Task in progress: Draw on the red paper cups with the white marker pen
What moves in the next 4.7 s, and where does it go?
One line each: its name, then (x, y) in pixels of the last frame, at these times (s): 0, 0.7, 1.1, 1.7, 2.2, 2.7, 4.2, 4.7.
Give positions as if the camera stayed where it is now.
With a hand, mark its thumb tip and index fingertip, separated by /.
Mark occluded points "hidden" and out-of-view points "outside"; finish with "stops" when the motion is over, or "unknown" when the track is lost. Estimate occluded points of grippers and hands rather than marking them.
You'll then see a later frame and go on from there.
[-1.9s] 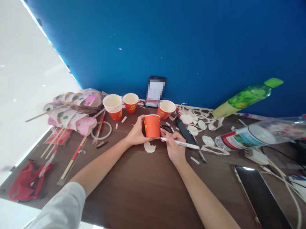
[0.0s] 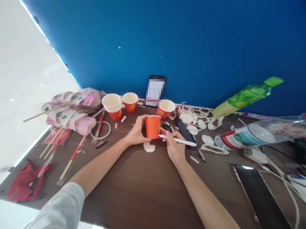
right hand: (166, 131)/(169, 140) (168, 130)/(170, 139) (167, 131)/(172, 141) (166, 133)/(168, 133) (162, 135)/(168, 141) (163, 133)/(167, 141) (168, 131)/(169, 134) (161, 136)/(167, 141)

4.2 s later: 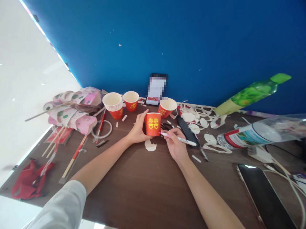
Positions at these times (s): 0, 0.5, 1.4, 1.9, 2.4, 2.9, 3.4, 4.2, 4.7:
white marker pen: (179, 139) (178, 142) (179, 141) (183, 140) (177, 142) (175, 143) (175, 142) (178, 143) (178, 141)
right hand: (169, 130)/(170, 133) (163, 135)/(168, 140) (167, 130)/(171, 138) (179, 129)/(173, 139) (163, 136)/(167, 136) (161, 136)/(164, 138) (162, 134)/(166, 137) (165, 134)/(170, 138) (165, 134)/(169, 136)

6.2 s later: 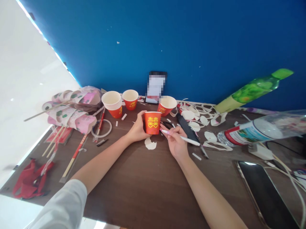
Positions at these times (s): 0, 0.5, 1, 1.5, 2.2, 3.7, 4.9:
right hand: (167, 130)/(172, 135) (165, 131)/(170, 135) (164, 131)/(168, 134) (165, 130)/(171, 135) (173, 126)/(172, 129) (165, 131)/(169, 134) (163, 133)/(165, 133)

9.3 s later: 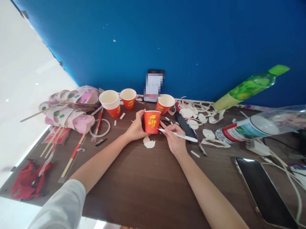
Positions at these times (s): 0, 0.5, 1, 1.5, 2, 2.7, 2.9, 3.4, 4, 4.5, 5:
right hand: (164, 128)/(169, 132) (167, 128)/(172, 133) (166, 127)/(169, 126) (162, 131)/(166, 132) (161, 131)/(165, 131) (165, 128)/(169, 130) (165, 130)/(168, 131) (165, 128)/(168, 129) (162, 129)/(165, 130) (163, 129)/(168, 131) (192, 121)/(173, 125)

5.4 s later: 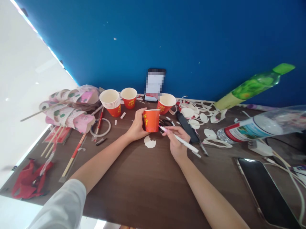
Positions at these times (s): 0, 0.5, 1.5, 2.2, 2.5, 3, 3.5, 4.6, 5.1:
white marker pen: (179, 139) (175, 141) (177, 142) (170, 142) (172, 142) (170, 145) (168, 143) stops
left hand: (155, 131)/(147, 108) (155, 131)/(149, 108) (154, 129)/(149, 108) (153, 130)/(150, 109) (153, 129)/(149, 108) stops
right hand: (166, 129)/(166, 128) (159, 133)/(163, 134) (164, 131)/(164, 133) (158, 133)/(158, 133) (160, 132)/(160, 134) (158, 136)/(158, 136) (157, 134)/(157, 134) (161, 133)/(162, 131) (157, 134)/(157, 134)

